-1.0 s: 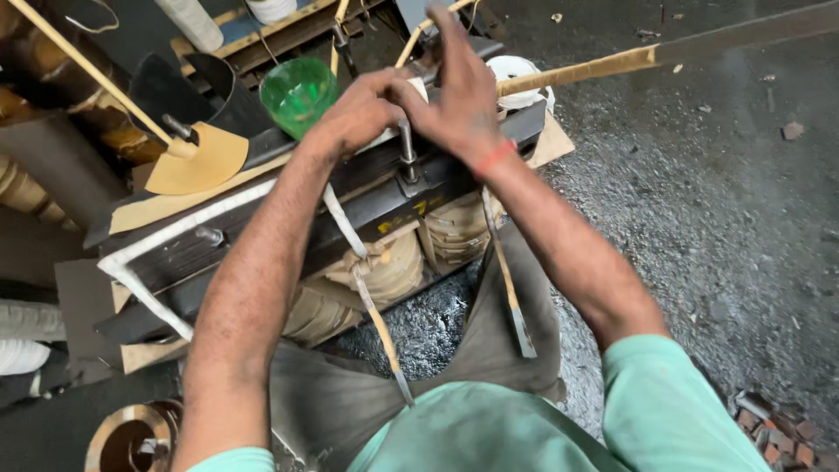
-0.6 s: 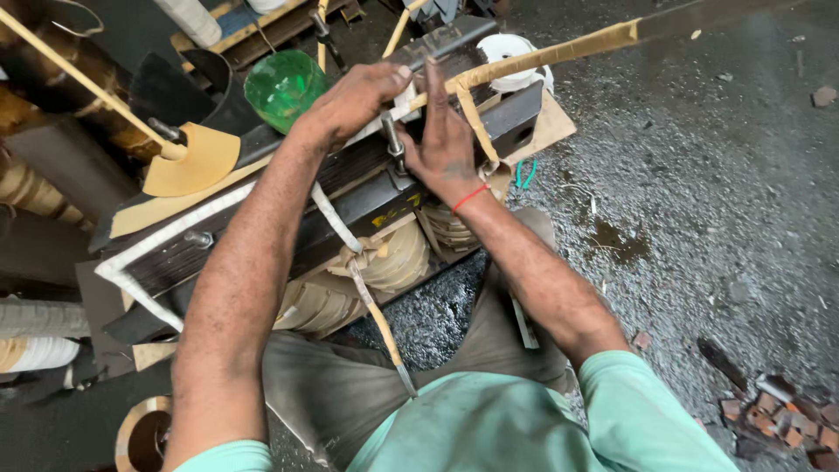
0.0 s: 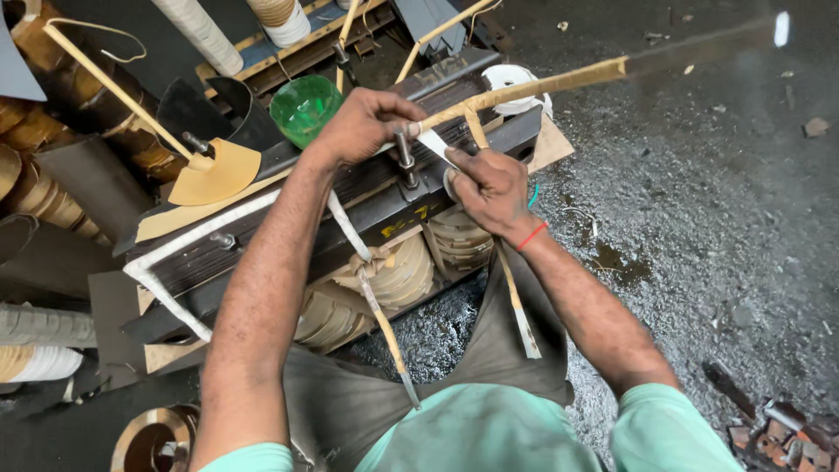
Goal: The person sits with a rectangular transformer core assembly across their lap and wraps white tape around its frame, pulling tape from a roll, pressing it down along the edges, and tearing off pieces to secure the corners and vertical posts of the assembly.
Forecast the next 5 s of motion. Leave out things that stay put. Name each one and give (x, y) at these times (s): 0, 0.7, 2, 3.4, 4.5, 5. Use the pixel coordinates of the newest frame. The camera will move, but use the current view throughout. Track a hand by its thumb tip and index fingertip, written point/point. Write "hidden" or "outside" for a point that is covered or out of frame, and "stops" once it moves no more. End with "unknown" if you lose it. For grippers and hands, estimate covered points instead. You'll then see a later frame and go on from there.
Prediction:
white tape roll: (454, 182) hidden (463, 103) (446, 140) hidden (471, 114)
left hand: (413, 131)/(420, 120) (425, 120)/(416, 74) (436, 93)/(440, 104) (444, 103)/(441, 127) (458, 167)/(472, 151) (445, 124)/(461, 118)
right hand: (454, 174)/(449, 151) (389, 89)/(407, 81) (449, 90)/(455, 80) (425, 154)/(459, 119) (457, 83)/(475, 74) (427, 98)/(432, 88)

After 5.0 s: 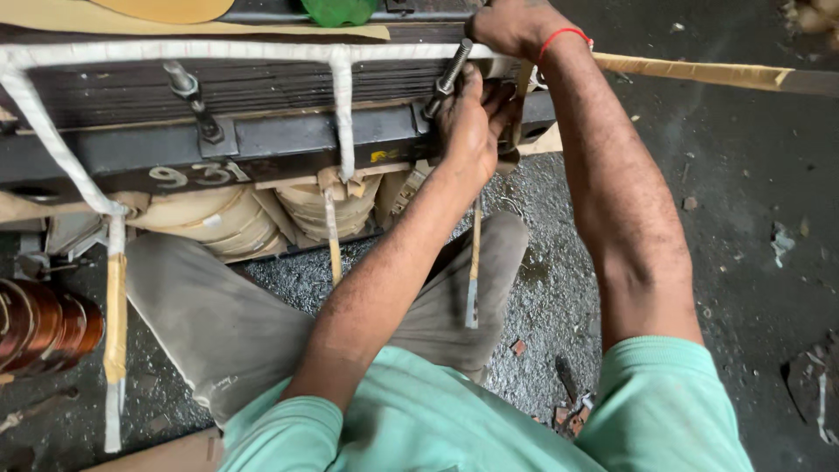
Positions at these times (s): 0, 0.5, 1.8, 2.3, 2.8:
white tape roll: (499, 67) (495, 138) outside (458, 73) (475, 82)
left hand: (471, 64)/(484, 66) (491, 94)/(504, 93) (520, 33)/outside (502, 45)/(472, 59) outside

